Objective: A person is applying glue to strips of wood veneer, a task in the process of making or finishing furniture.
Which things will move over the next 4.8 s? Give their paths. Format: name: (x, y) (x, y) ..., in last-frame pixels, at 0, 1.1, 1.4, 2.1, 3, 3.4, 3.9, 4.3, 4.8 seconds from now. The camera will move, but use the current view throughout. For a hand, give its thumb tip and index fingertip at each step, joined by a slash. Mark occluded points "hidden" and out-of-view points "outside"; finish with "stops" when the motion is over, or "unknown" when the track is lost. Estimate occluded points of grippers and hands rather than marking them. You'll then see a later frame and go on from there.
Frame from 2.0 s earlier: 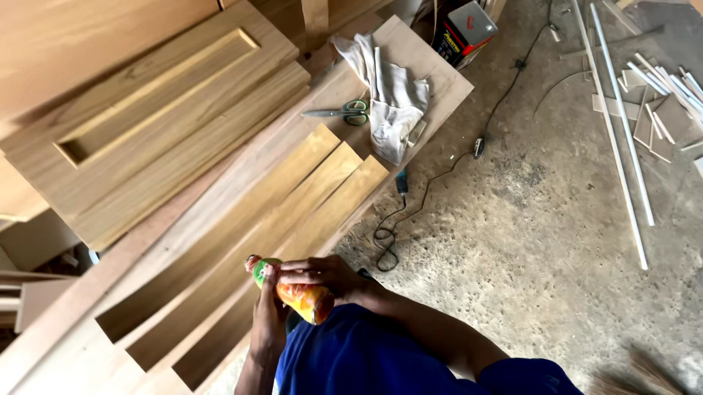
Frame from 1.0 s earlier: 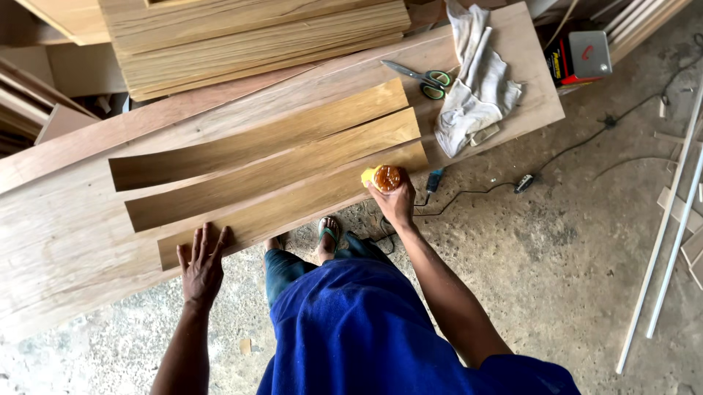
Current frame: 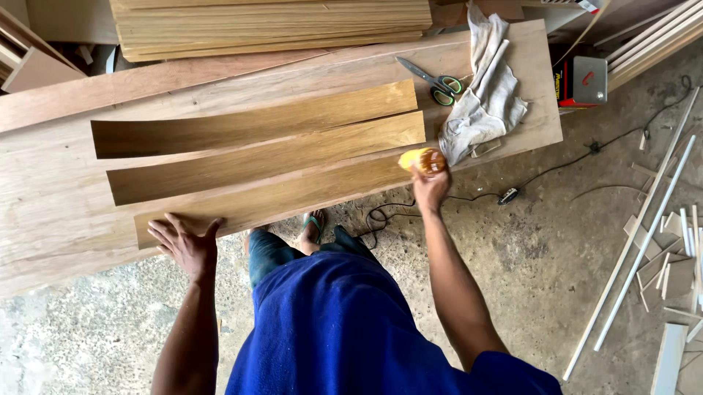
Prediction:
yellow glue bottle: (422, 161) (436, 157) (388, 170) (433, 154) (378, 184) (432, 160) (435, 151) (414, 174) (444, 167)
left hand: (220, 220)/(167, 214) (243, 223)/(172, 215) (240, 220)/(170, 212) (243, 222)/(173, 213) (236, 221)/(165, 213) stops
right hand: (406, 165)/(428, 158) (424, 160)/(443, 155) (376, 173)/(389, 167) (422, 156)/(442, 150) (369, 191)/(383, 175) (423, 163)/(437, 157) (426, 154)/(444, 148) (406, 181)/(424, 166) (433, 168)/(450, 160)

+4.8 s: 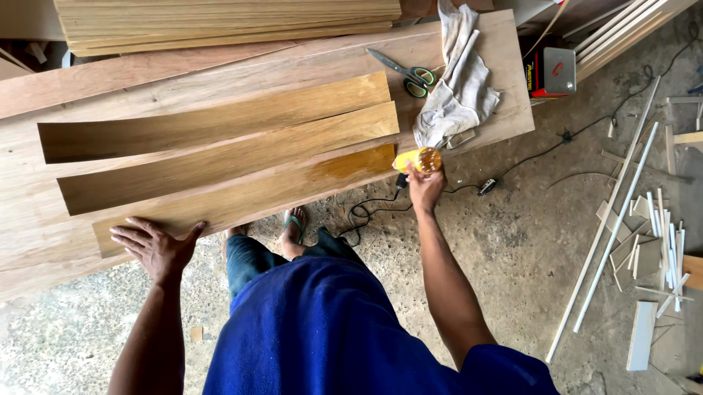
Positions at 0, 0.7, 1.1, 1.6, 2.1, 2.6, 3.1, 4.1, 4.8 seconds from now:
yellow glue bottle: (417, 161) (349, 187) (413, 162) (458, 168) (396, 169) (400, 171) (369, 185) (374, 179) (372, 163)
right hand: (407, 163)/(424, 154) (339, 195)/(355, 178) (403, 166)/(417, 153) (449, 165)/(465, 161) (383, 174)/(403, 165) (394, 175)/(409, 164) (357, 193)/(374, 177) (367, 183)/(380, 175) (365, 170)/(381, 162)

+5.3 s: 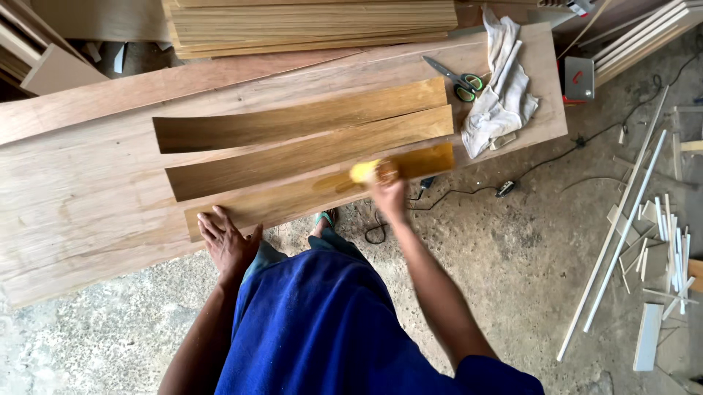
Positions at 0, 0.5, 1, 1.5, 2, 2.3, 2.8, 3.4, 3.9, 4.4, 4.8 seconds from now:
yellow glue bottle: (373, 172) (325, 190) (323, 193) (386, 174) (387, 174) (391, 170) (290, 208) (293, 211) (312, 208) (349, 195) (399, 179)
left hand: (264, 228)/(214, 208) (260, 230)/(215, 207) (255, 238)/(217, 206) (249, 240)/(220, 208) (245, 241)/(219, 208) (240, 248)/(217, 212) (235, 253)/(215, 214) stops
right hand: (356, 181)/(374, 169) (313, 197)/(323, 182) (311, 198)/(319, 186) (373, 180)/(388, 171) (401, 165)/(396, 171) (388, 174)/(404, 167) (289, 219)/(293, 197) (287, 219)/(296, 202) (308, 214)/(316, 201) (339, 203)/(358, 194) (394, 184)/(409, 178)

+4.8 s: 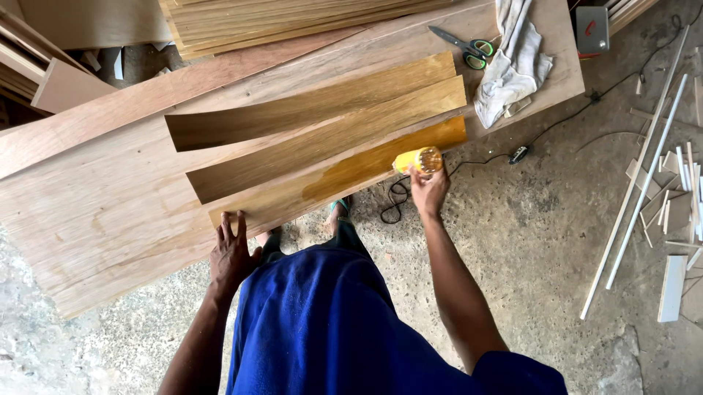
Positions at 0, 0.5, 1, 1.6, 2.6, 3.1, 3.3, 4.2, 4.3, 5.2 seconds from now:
yellow glue bottle: (417, 161) (376, 168) (295, 197) (293, 196) (302, 206) (321, 199) (324, 203) (343, 192) (343, 193) (340, 197)
wood veneer strip: (314, 106) (314, 106) (314, 106) (314, 106) (314, 106) (314, 106) (314, 106) (428, 107) (431, 107) (245, 76)
left hand: (260, 252)/(240, 214) (258, 258)/(240, 220) (253, 259)/(237, 221) (245, 259)/(236, 225) (251, 258)/(238, 223) (326, 154)/(319, 153) (372, 149)/(383, 139) (418, 132)/(446, 138) (418, 127)/(453, 133) (322, 95)/(315, 75)
right hand: (412, 167)/(427, 160) (378, 180)/(389, 166) (280, 205)/(296, 193) (283, 204)/(298, 188) (292, 212)/(306, 196) (317, 208)/(325, 187) (319, 210)/(329, 190) (338, 202)/(352, 186) (339, 203)/(352, 188) (331, 203)/(346, 186)

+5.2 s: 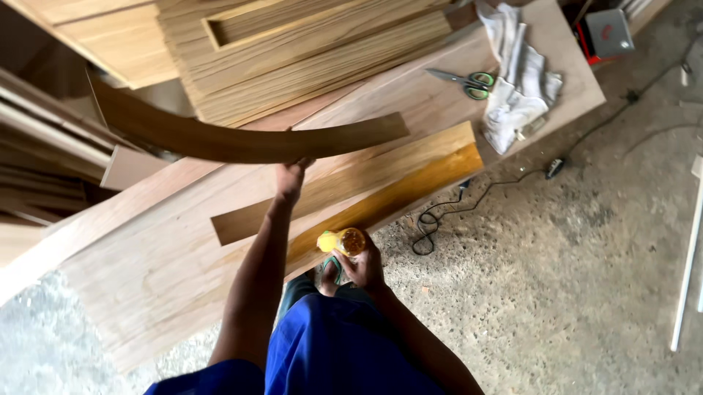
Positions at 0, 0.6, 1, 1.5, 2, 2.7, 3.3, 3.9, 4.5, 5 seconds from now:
yellow glue bottle: (342, 242) (339, 245) (337, 247) (339, 247) (365, 233) (340, 247) (385, 221) (282, 259) (244, 271) (230, 286)
wood veneer strip: (247, 146) (277, 175) (293, 163) stops
left hand: (316, 151)/(308, 135) (294, 176)/(304, 181) (315, 165)/(324, 167) (271, 285)/(267, 274) (266, 322)/(258, 284) (268, 324)/(257, 281) (270, 322)/(258, 281) (264, 322)/(258, 282) (253, 321)/(253, 288) (256, 318)/(259, 288)
right hand: (334, 249)/(346, 231) (331, 255)/(346, 239) (333, 257)/(347, 238) (335, 259)/(347, 243) (356, 239)/(371, 226) (334, 254)/(347, 238) (379, 234)/(399, 215) (277, 270)/(284, 249) (235, 281)/(247, 259) (221, 292)/(233, 272)

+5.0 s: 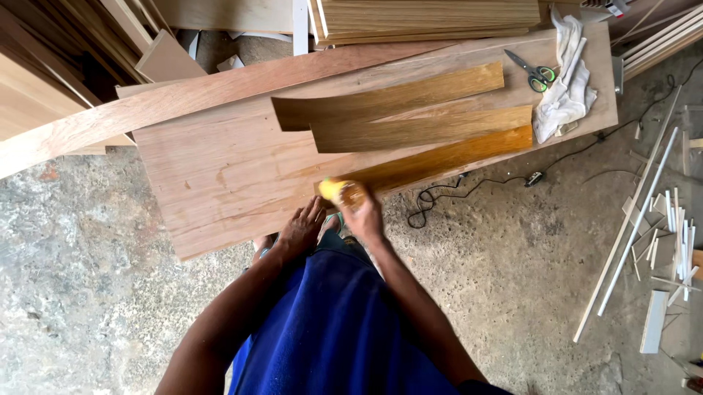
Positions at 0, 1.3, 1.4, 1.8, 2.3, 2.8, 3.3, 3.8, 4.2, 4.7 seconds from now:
yellow glue bottle: (342, 193) (362, 201) (358, 203) (355, 199) (336, 198) (341, 184) (327, 192) (351, 195) (347, 199) (336, 210)
left hand: (311, 240)/(324, 211) (304, 236)/(320, 205) (304, 239)/(321, 207) (303, 239)/(320, 211) (306, 230)/(320, 211) (304, 228)/(317, 211) (304, 229)/(318, 212) (299, 224)/(314, 210) stops
right hand: (331, 197)/(347, 180) (351, 205)/(365, 196) (350, 209)/(364, 194) (347, 205)/(363, 190) (327, 208)/(343, 191) (333, 194)/(355, 179) (321, 202)/(340, 185) (343, 204)/(365, 191) (341, 208)/(361, 195) (328, 218)/(349, 203)

